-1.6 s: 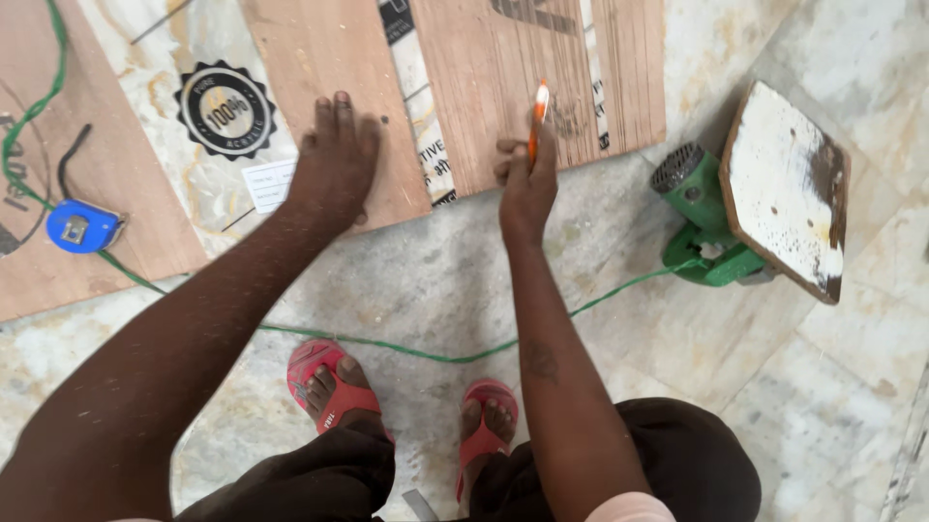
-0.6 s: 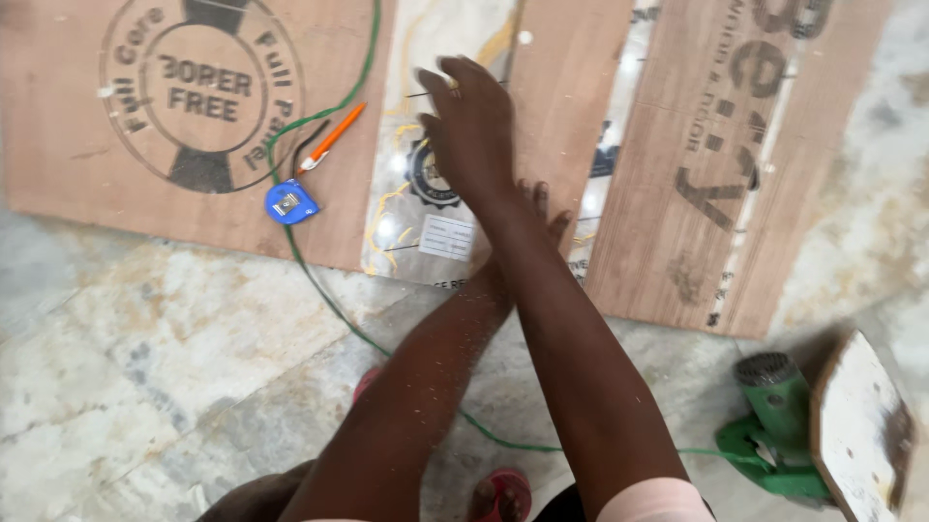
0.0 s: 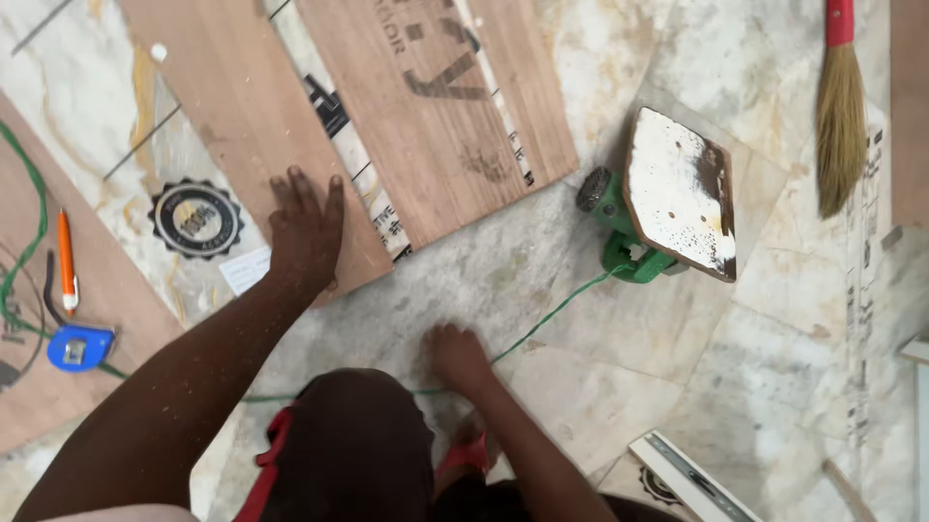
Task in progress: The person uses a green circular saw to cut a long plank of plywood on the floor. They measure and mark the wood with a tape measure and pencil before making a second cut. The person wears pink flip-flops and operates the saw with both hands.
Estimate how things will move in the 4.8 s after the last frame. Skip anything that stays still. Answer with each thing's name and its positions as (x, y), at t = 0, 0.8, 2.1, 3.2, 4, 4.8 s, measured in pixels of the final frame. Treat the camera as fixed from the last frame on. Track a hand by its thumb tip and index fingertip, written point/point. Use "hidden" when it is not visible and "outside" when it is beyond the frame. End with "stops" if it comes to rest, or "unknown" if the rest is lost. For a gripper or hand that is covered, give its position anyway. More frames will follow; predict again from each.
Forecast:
green circular saw: (660, 200) (660, 200) (618, 201) (463, 276) stops
green power cord: (453, 386) (489, 461) (541, 466) (388, 457) stops
left hand: (332, 283)/(333, 177) (322, 285)/(326, 179) (328, 258)/(316, 159) (326, 204)/(320, 155) (323, 211)/(312, 153) (323, 207)/(312, 153)
right hand: (436, 354)/(438, 344) (514, 429)/(499, 440) (657, 217)/(661, 205) (475, 346)/(481, 322) (487, 357)/(478, 337) (485, 355)/(488, 343)

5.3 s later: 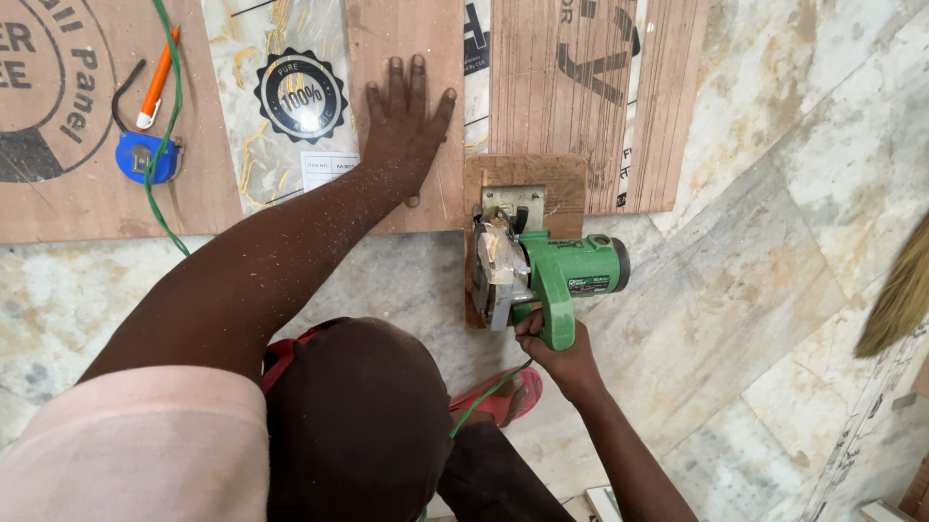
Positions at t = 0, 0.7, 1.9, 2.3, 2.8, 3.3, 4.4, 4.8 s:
green circular saw: (536, 257) (537, 249) (542, 223) (542, 216) (543, 210) (544, 200) (543, 166) (543, 153)
left hand: (422, 195)/(450, 86) (409, 202)/(429, 83) (409, 198)/(429, 83) (410, 203)/(429, 81) (418, 171)/(432, 80) (417, 174)/(420, 50) (416, 162)/(419, 21) (412, 163)/(420, 21)
right hand: (527, 343)/(535, 331) (529, 338)/(535, 325) (528, 311)/(535, 302) (529, 304)/(534, 295) (531, 295)/(538, 287) (531, 286)/(536, 277) (533, 254)/(540, 244) (535, 242)/(539, 231)

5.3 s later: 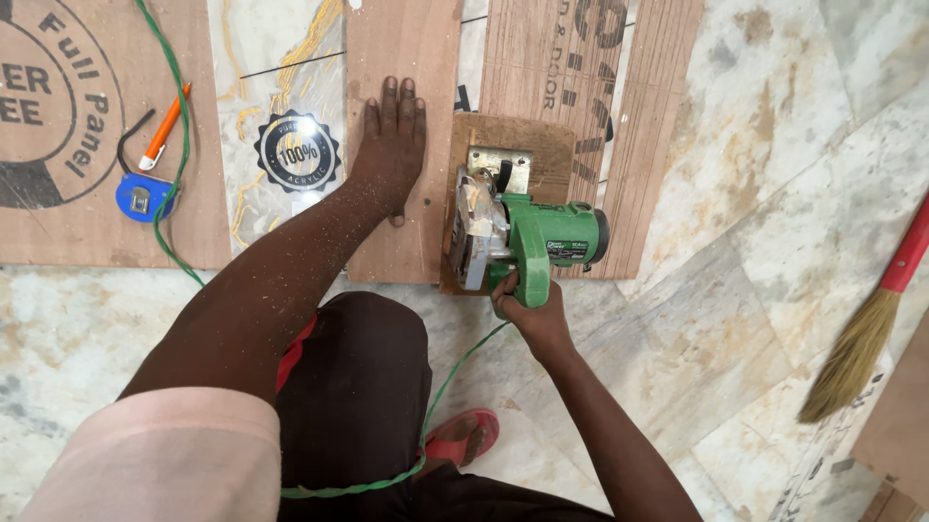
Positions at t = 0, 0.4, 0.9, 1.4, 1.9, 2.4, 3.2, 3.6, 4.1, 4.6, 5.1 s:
green circular saw: (518, 219) (520, 207) (523, 196) (526, 185) (526, 174) (529, 161) (532, 144) (534, 130) (535, 120) (536, 111) (538, 100)
left hand: (394, 223)/(413, 100) (393, 222)/(414, 100) (395, 201)/(415, 100) (400, 184)/(416, 99) (407, 187)/(413, 97) (420, 134)/(433, 2) (421, 131)/(434, 4) (428, 131)/outside stops
right hand: (502, 301)/(507, 290) (503, 289)/(507, 282) (505, 277)/(507, 268) (505, 263)/(509, 255) (507, 252)/(512, 241) (511, 236)/(515, 225) (512, 221)/(512, 214) (513, 209)/(511, 207) (512, 199)/(511, 197) (512, 190)/(511, 187) (515, 179)/(514, 176)

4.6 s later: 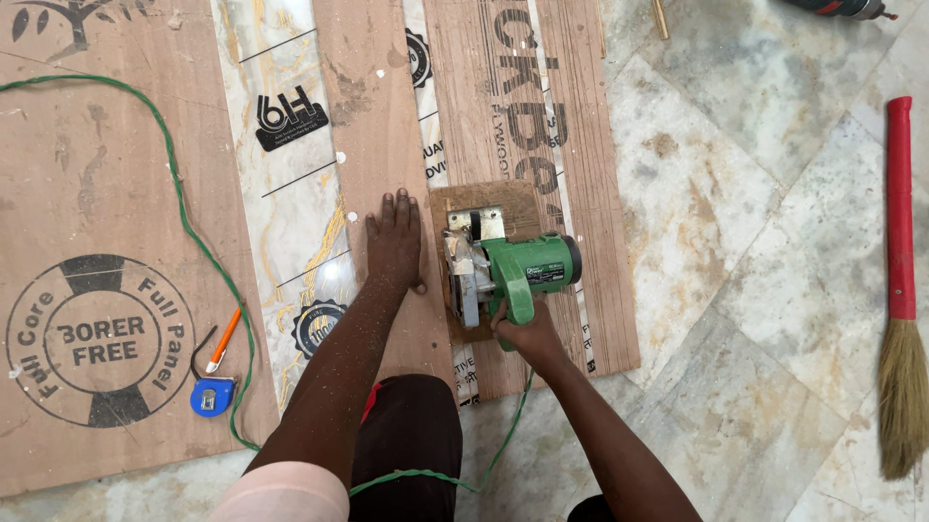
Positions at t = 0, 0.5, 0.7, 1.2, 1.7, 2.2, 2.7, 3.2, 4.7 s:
green circular saw: (499, 261) (499, 253) (499, 251) (496, 240) (493, 234) (495, 226) (496, 219) (492, 209) (491, 181)
left hand: (421, 289)/(408, 199) (420, 290)/(409, 197) (421, 289)/(409, 197) (421, 289)/(410, 197) (420, 290)/(410, 200) (420, 289)/(410, 196) (405, 228)/(412, 188) (399, 213)/(402, 163) (403, 230)/(405, 141)
right hand: (496, 325)/(496, 323) (496, 316)/(495, 314) (497, 314)/(496, 312) (495, 302)/(495, 298) (493, 296)/(494, 287) (493, 283)/(493, 281) (492, 273)/(492, 271) (490, 262)/(491, 256) (486, 231)/(487, 225)

